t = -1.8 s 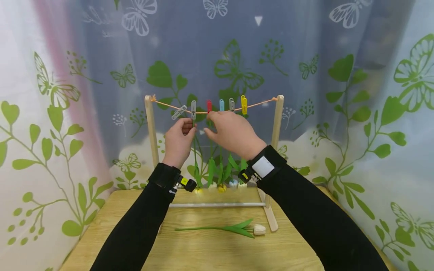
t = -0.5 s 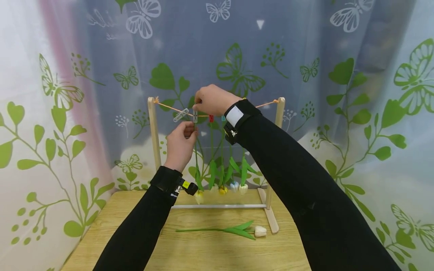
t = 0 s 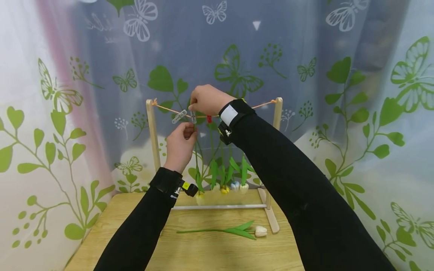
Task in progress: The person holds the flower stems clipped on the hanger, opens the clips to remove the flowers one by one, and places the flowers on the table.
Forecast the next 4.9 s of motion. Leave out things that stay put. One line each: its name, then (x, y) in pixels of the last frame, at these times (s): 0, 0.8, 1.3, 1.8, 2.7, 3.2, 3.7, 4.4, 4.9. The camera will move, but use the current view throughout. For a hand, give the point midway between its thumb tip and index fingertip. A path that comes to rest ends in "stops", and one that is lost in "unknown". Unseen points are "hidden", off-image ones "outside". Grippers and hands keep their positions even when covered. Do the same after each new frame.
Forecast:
pale yellow tulip: (197, 168) (196, 169) (196, 180) (195, 185) (198, 187) (197, 185) (199, 185) (203, 184) (206, 184)
left hand: (198, 130) (198, 132) (198, 143) (196, 148) (199, 149) (198, 147) (200, 147) (202, 147) (204, 146)
right hand: (192, 112) (193, 112) (194, 111) (194, 114) (192, 109) (202, 132) (215, 168) (208, 183) (203, 192)

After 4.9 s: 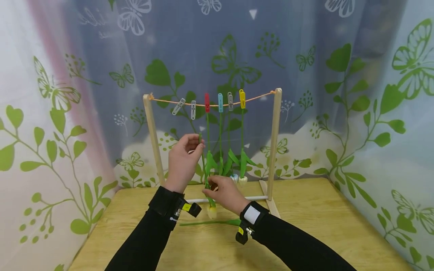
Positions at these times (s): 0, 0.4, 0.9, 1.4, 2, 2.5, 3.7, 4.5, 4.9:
pale yellow tulip: (206, 178) (208, 177) (214, 166) (223, 163) (229, 165) (227, 168) (227, 171) (225, 174) (226, 175)
left hand: (203, 141) (200, 142) (195, 145) (196, 153) (198, 164) (196, 169) (196, 174) stops
right hand: (204, 186) (208, 184) (223, 178) (235, 169) (240, 165) (237, 166) (236, 170) stops

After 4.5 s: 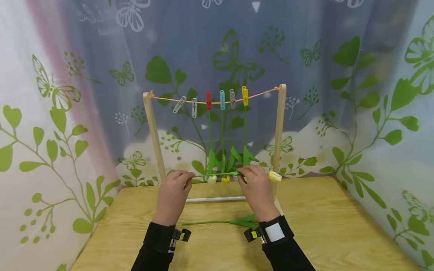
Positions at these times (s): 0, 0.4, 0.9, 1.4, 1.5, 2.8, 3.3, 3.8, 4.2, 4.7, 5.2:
pale yellow tulip: (228, 174) (229, 175) (227, 178) (227, 179) (226, 179) (226, 187) (227, 189) (228, 191) (228, 196) (228, 199) (228, 202)
left hand: (194, 175) (196, 176) (194, 178) (193, 180) (192, 181) (194, 187) (194, 189) (195, 191) (196, 193) (197, 196) (197, 200)
right hand: (237, 172) (238, 172) (235, 176) (235, 177) (235, 178) (234, 185) (234, 187) (234, 188) (236, 194) (236, 196) (237, 200)

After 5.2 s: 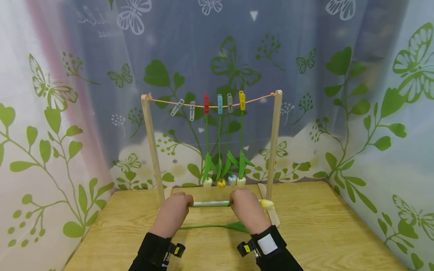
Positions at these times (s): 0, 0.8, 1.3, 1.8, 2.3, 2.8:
pale yellow tulip: (224, 205) (224, 209) (223, 212) (222, 215) (222, 217) (222, 219)
left hand: (193, 203) (193, 206) (192, 208) (191, 211) (190, 213) (190, 215)
right hand: (233, 203) (232, 205) (232, 209) (233, 210) (232, 213) (231, 213)

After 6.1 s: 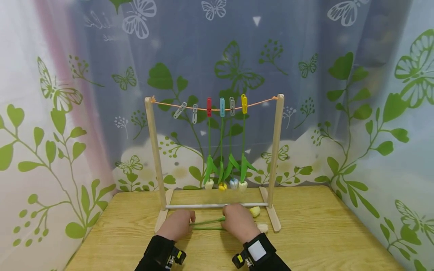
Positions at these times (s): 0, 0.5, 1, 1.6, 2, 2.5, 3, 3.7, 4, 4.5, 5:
left hand: (195, 220) (197, 218) (199, 212) (202, 191) (202, 173) (202, 143) (207, 131) (214, 123) (214, 123) (213, 126) (213, 127)

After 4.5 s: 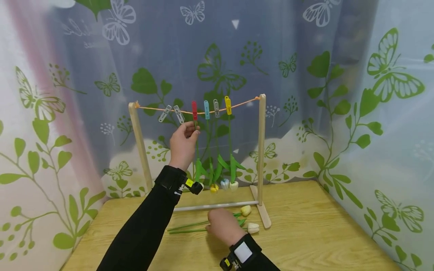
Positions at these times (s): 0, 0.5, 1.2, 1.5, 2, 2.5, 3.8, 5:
cream white tulip: (199, 159) (200, 159) (199, 161) (199, 162) (199, 162) (197, 163) (197, 166) (194, 174)
red clothespin: (195, 110) (195, 110) (195, 110) (195, 110) (193, 117) (192, 119) (194, 120) hidden
left hand: (199, 128) (199, 129) (200, 131) (200, 131) (200, 133) (199, 132) (198, 136) (195, 142)
right hand: (210, 222) (213, 215) (207, 147) (198, 114) (194, 113) (193, 117) (194, 119) (195, 122)

